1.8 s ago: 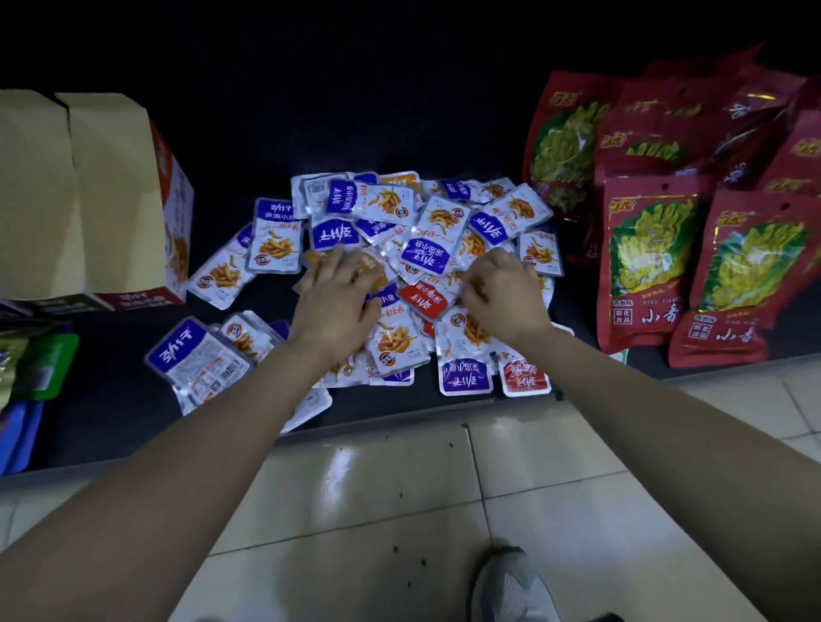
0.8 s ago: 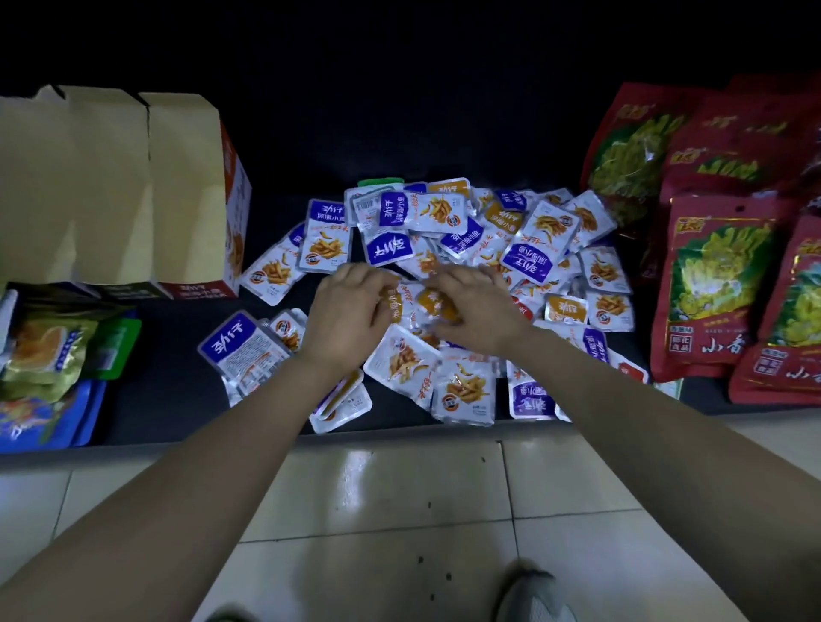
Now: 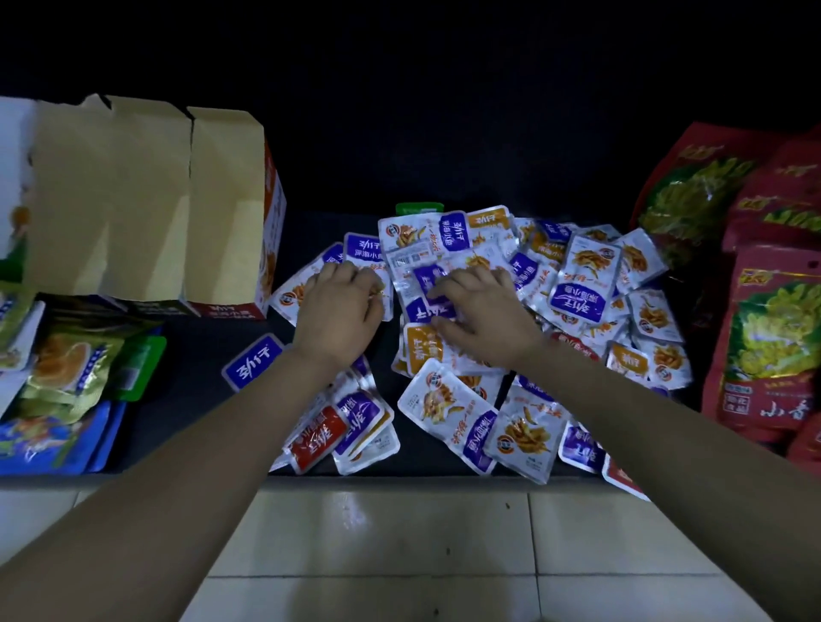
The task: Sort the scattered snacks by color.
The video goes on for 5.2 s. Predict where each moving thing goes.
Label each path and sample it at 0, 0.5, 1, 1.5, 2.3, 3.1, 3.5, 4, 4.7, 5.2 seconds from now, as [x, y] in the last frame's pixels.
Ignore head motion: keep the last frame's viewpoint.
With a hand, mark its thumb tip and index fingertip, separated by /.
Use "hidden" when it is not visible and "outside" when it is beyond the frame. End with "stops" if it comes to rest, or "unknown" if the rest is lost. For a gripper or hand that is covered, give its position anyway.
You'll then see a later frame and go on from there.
green and white snack packet: [419, 208] [419, 208] [416, 211] [417, 212] [418, 212] [386, 268] [349, 278] [113, 303] [47, 305] [4, 312]
left hand: [375, 294]/[374, 279] [386, 288]/[389, 270] [382, 285]/[388, 260] [383, 282]/[385, 261] [378, 271]/[384, 254] [362, 234]/[380, 264] [343, 300]/[338, 293] outside outside [329, 410]/[311, 338]
right hand: [433, 317]/[431, 294] [415, 291]/[415, 269] [432, 212]/[434, 200] [443, 211]/[447, 218] [444, 202]/[446, 211] [415, 290]/[421, 292] [368, 318]/[369, 277] [80, 328]/[80, 297] outside [374, 357]/[376, 293]

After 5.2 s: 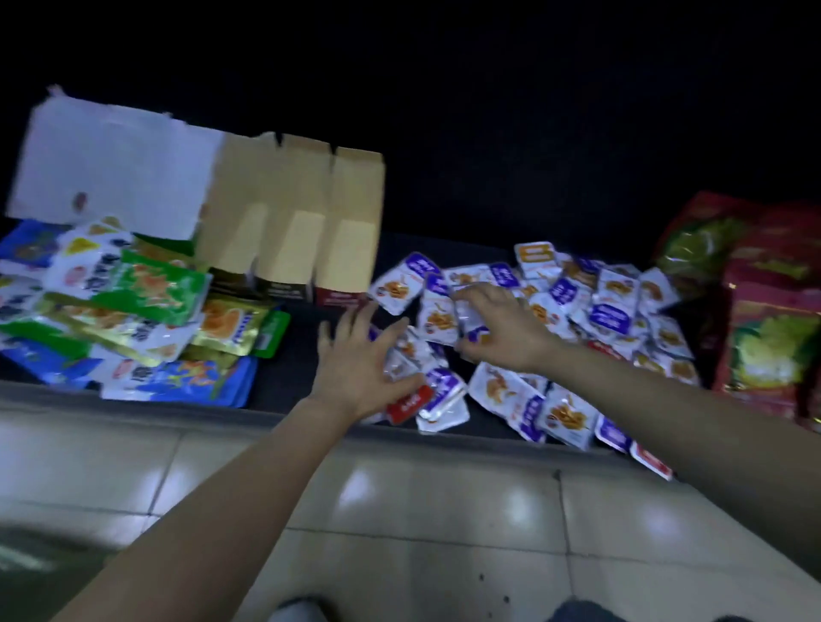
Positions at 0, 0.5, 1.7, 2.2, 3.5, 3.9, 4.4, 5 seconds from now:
stack of purple and white snack packets: hidden hidden hidden hidden [513, 318] [484, 322] [474, 315] [453, 321]
left hand: [423, 374]/[402, 323] [492, 349]/[457, 323] [555, 395]/[535, 322] [509, 336]/[473, 297] [436, 344]/[418, 308] [488, 363]/[477, 300] [456, 351]/[440, 314] [461, 331]/[446, 293]
right hand: [454, 339]/[455, 292] [525, 346]/[523, 304] [568, 388]/[591, 320] [542, 360]/[540, 305] [517, 310]/[530, 293] [481, 322]/[481, 319] [495, 322]/[486, 303] [463, 301]/[458, 302]

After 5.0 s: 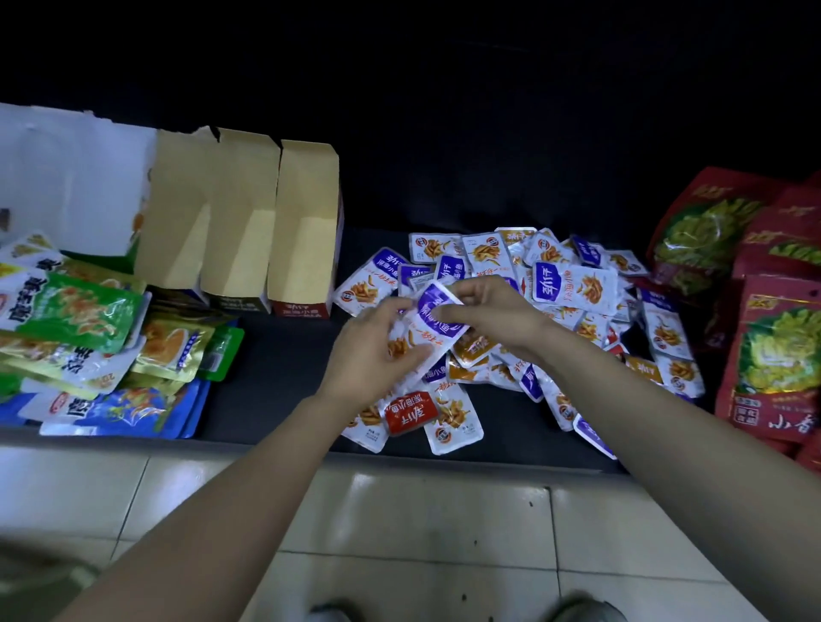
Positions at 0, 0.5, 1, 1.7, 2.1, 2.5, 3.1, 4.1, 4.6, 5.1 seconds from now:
stack of purple and white snack packets: [423, 333] [334, 342] [331, 352] [362, 337] [361, 343] [364, 335] [357, 335] [405, 363] [363, 349] [355, 352]
purple and white snack packet: hidden [392, 348] [413, 355] [413, 334] [436, 321] [428, 318] [455, 269] [411, 362] [367, 350] [359, 353]
left hand: [432, 345]/[416, 302] [327, 337]/[320, 330] [325, 351]/[317, 341] [354, 352]/[349, 332] [357, 350]/[339, 327] [362, 352]/[332, 301] [353, 336]/[341, 320] [409, 361]/[399, 341] [352, 342]/[342, 329] [342, 344]/[330, 334]
right hand: [433, 312]/[429, 312] [392, 375]/[389, 318] [405, 376]/[420, 302] [426, 323]/[426, 312] [445, 303]/[453, 287] [457, 306]/[438, 294] [461, 285]/[458, 297] [409, 328]/[412, 303] [437, 321]/[448, 300] [437, 336]/[439, 288]

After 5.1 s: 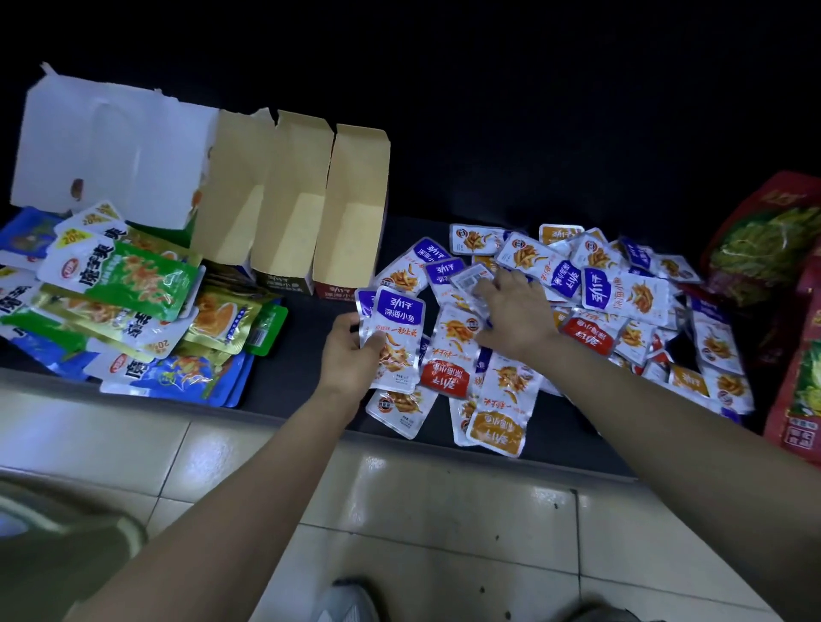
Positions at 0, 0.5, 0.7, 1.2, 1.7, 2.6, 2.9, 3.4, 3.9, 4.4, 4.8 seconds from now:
paper box with purple front: [232, 195] [232, 195] [232, 195] [232, 195] [232, 195] [232, 195] [232, 195] [232, 195] [232, 195] [235, 190] [321, 203]
paper box with dark front: [291, 203] [291, 203] [291, 203] [291, 203] [291, 203] [291, 203] [291, 203] [291, 203] [291, 203] [291, 203] [370, 194]
paper box with red front: [353, 212] [353, 212] [353, 212] [353, 212] [353, 212] [353, 212] [353, 212] [353, 212] [353, 212] [353, 212] [438, 184]
stack of purple and white snack packets: [393, 339] [393, 345] [386, 346] [382, 347] [373, 351] [368, 349] [389, 336] [399, 328] [381, 269] [375, 256] [421, 251]
purple and white snack packet: [452, 282] [449, 289] [458, 309] [453, 268] [375, 354] [367, 357] hidden hidden hidden hidden hidden
purple and white snack packet: [410, 268] [410, 268] [410, 268] [410, 268] [409, 279] [420, 305] [398, 358] [381, 349] hidden hidden hidden
left hand: [381, 330]/[370, 319] [380, 337]/[369, 324] [374, 338]/[363, 327] [371, 344]/[361, 332] [374, 348]/[349, 339] [366, 351]/[323, 316] [363, 333]/[358, 316] [383, 325]/[373, 313] [301, 311]/[286, 261] [265, 281]/[256, 254] [332, 277]/[341, 257]
right hand: [474, 330]/[478, 281] [443, 307]/[456, 280] [450, 325]/[476, 279] [454, 256]/[458, 253] [408, 292]/[407, 270] [429, 276]/[433, 276] [404, 316]/[409, 310] [387, 333]/[377, 324] [367, 267]/[374, 247] [355, 242]/[364, 227] [404, 237]/[413, 220]

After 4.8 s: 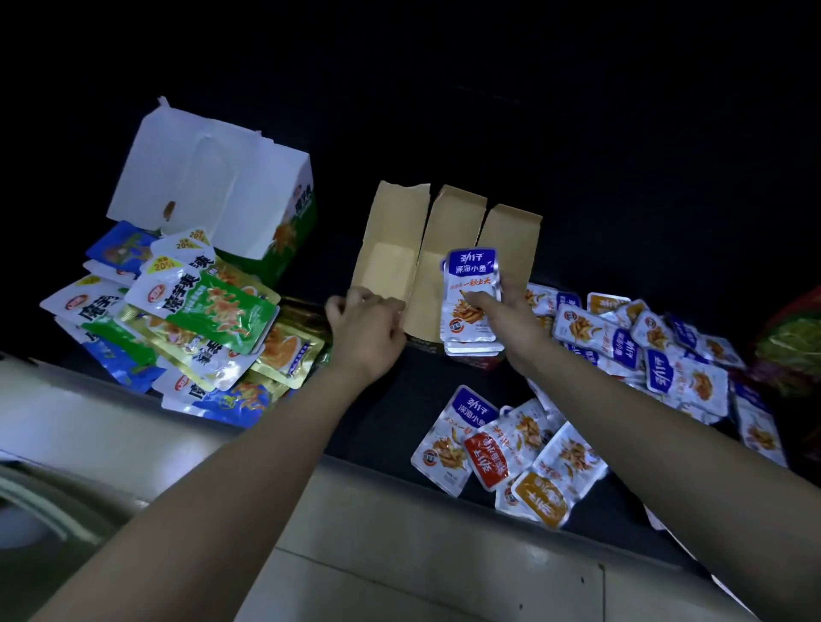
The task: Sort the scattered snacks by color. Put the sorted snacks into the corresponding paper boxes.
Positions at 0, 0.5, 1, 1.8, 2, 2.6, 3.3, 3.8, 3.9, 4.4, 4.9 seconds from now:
paper box with purple front: [390, 250] [397, 286] [377, 385] [388, 445] [395, 446] [358, 428] [355, 465] [358, 430] stops
paper box with dark front: [443, 250] [461, 282] stops
paper box with red front: [509, 250] [515, 294] stops
stack of purple and white snack packets: [471, 301] [499, 312] [433, 313] [378, 351] [383, 354] [364, 363] [382, 378] [363, 381] stops
left hand: [394, 322]/[402, 302] [377, 328]/[382, 295] [345, 413]/[355, 368] [351, 391]/[335, 364] [354, 381]/[338, 358] [330, 374]/[326, 342] [384, 348]/[392, 322] [524, 431]/[520, 397] [521, 438]/[518, 401] [524, 439]/[513, 394] [529, 424]/[515, 387]
right hand: [467, 292]/[474, 276] [499, 305]/[503, 284] [435, 318]/[438, 298] [383, 367]/[393, 335] [382, 366]/[400, 324] [378, 373]/[396, 303] [440, 350]/[435, 338] [583, 451]/[588, 399] [588, 448]/[594, 399] [565, 425]/[569, 371] [609, 386]/[616, 397]

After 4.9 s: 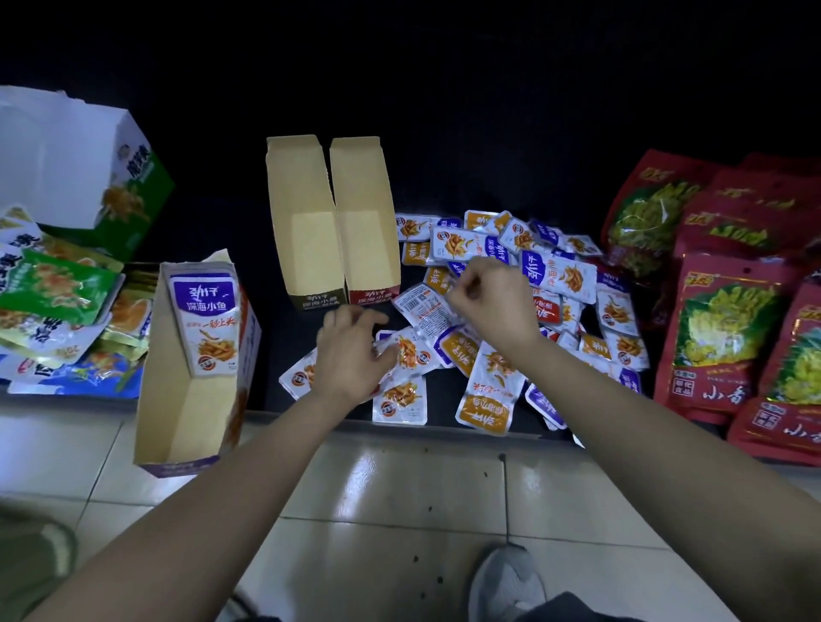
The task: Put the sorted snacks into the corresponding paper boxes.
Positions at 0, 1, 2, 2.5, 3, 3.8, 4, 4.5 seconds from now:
stack of purple and white snack packets: [303, 375] [325, 337] [341, 346] [351, 334] [394, 348] [379, 337] [377, 340] [368, 351]
purple and white snack packet: hidden [367, 339] [399, 335] [433, 356] [396, 347] [381, 337] [379, 340] [370, 350]
purple and white snack packet: hidden hidden hidden hidden hidden [437, 298] [444, 300] [445, 320]
left hand: [396, 340]/[382, 310] [314, 326]/[316, 319] [336, 331]/[329, 301] [340, 323]/[361, 314] [400, 342]/[397, 313] [380, 330]/[383, 316] [377, 330]/[381, 316] [366, 336]/[367, 305]
right hand: [458, 288]/[463, 297] [415, 388]/[393, 362] [410, 329]/[402, 316] [447, 319]/[435, 312] [476, 284]/[472, 263] [433, 330]/[442, 280] [441, 334]/[454, 274] [465, 346]/[446, 296]

